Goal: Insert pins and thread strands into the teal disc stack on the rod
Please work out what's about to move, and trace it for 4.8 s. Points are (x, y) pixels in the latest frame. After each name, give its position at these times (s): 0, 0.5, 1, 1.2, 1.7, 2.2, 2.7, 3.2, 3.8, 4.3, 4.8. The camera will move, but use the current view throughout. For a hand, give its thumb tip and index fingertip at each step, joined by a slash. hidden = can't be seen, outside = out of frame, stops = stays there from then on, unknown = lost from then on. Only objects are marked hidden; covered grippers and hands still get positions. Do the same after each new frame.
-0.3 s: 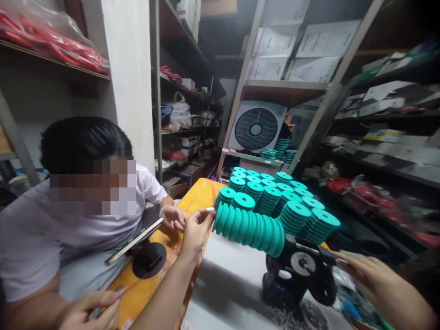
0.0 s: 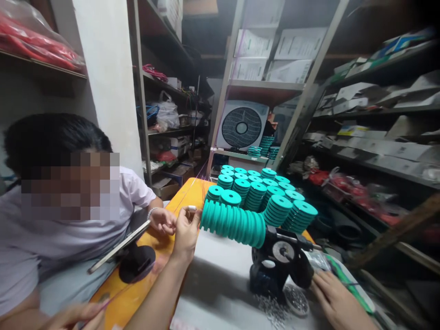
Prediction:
teal disc stack on rod: (233, 224) (230, 222) (230, 223) (232, 222) (246, 225) (245, 233) (233, 239) (233, 224) (231, 225) (224, 220) (225, 220)
clear plastic parts bag: (319, 266) (322, 269) (326, 273) (327, 275) (324, 277) (324, 277) (324, 277) (324, 277) (324, 277) hidden hidden
small metal pin: hidden hidden hidden hidden hidden hidden hidden hidden (264, 290) (196, 211) (197, 213)
left hand: (201, 208)/(195, 209) (208, 209)/(197, 206) (204, 209)/(197, 207) (205, 209)/(197, 203) (254, 247)/(246, 214) (249, 211)/(243, 211) (195, 231)/(199, 218) (195, 209)/(198, 205) (199, 212)/(203, 209) stops

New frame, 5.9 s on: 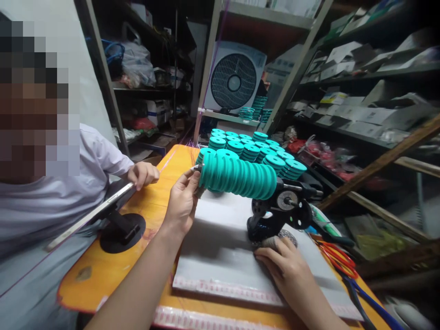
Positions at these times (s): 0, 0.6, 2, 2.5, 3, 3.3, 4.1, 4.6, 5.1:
teal disc stack on rod: (239, 177) (223, 175) (238, 176) (237, 177) (238, 177) (237, 177) (229, 177) (228, 177) (237, 178)
small metal pin: (255, 253) (210, 161) hidden hidden hidden hidden hidden hidden hidden
small metal pin: hidden hidden hidden hidden (258, 265) (264, 241) (216, 159) (215, 162) hidden
right hand: (260, 255)/(255, 256) (216, 160)/(211, 163) (272, 258)/(269, 261) (267, 260)/(262, 262) (263, 265)/(258, 268) (270, 245)/(267, 243) (220, 156)/(222, 161) (219, 159)/(219, 164) (278, 247)/(271, 240)

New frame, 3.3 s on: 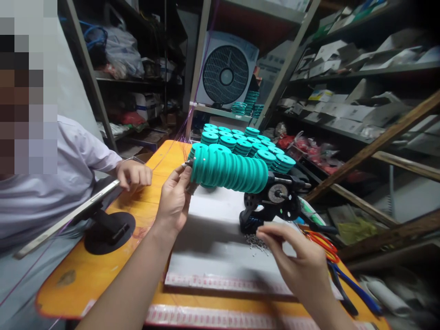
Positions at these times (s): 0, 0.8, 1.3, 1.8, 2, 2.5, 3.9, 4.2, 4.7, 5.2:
small metal pin: (256, 233) (208, 152) (207, 154) hidden hidden hidden hidden hidden hidden hidden
small metal pin: hidden hidden hidden hidden hidden hidden hidden (248, 245) (239, 166) (228, 154)
right hand: (262, 236)/(259, 234) (212, 149)/(214, 153) (211, 151)/(212, 156) (269, 238)/(263, 231) (269, 258)/(267, 259) (262, 216)/(257, 213) (253, 234)/(246, 236) (256, 243)/(249, 247) (245, 170)/(242, 170) (235, 154)/(231, 157)

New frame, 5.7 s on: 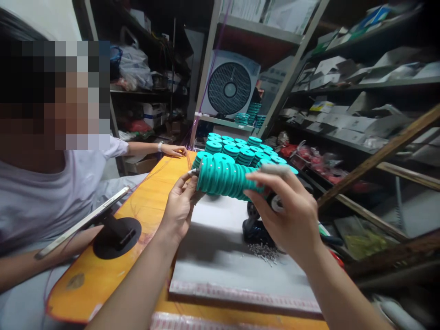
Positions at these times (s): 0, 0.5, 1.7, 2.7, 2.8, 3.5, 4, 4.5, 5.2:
small metal pin: hidden (241, 256) (242, 174) hidden hidden hidden hidden hidden hidden
small metal pin: hidden hidden hidden (285, 236) (279, 211) (251, 174) hidden hidden hidden
small metal pin: hidden hidden hidden hidden hidden hidden hidden (274, 259) (264, 175)
right hand: (249, 193)/(243, 187) (247, 253)/(242, 256) (254, 174)/(245, 181) (290, 242)/(281, 240) (290, 220)/(282, 215) (264, 176)/(255, 180) (274, 235)/(272, 231) (279, 261)/(277, 262) (274, 179)/(269, 176)

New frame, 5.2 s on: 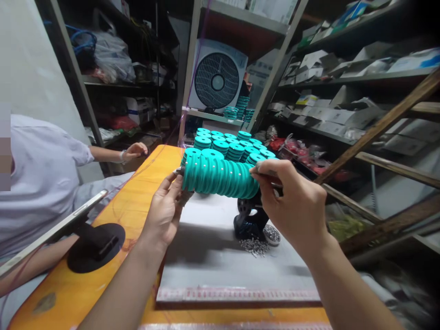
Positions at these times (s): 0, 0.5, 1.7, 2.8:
right hand: (261, 175)/(256, 172) (263, 181)/(248, 179) (277, 234)/(271, 230) (282, 202)/(274, 200)

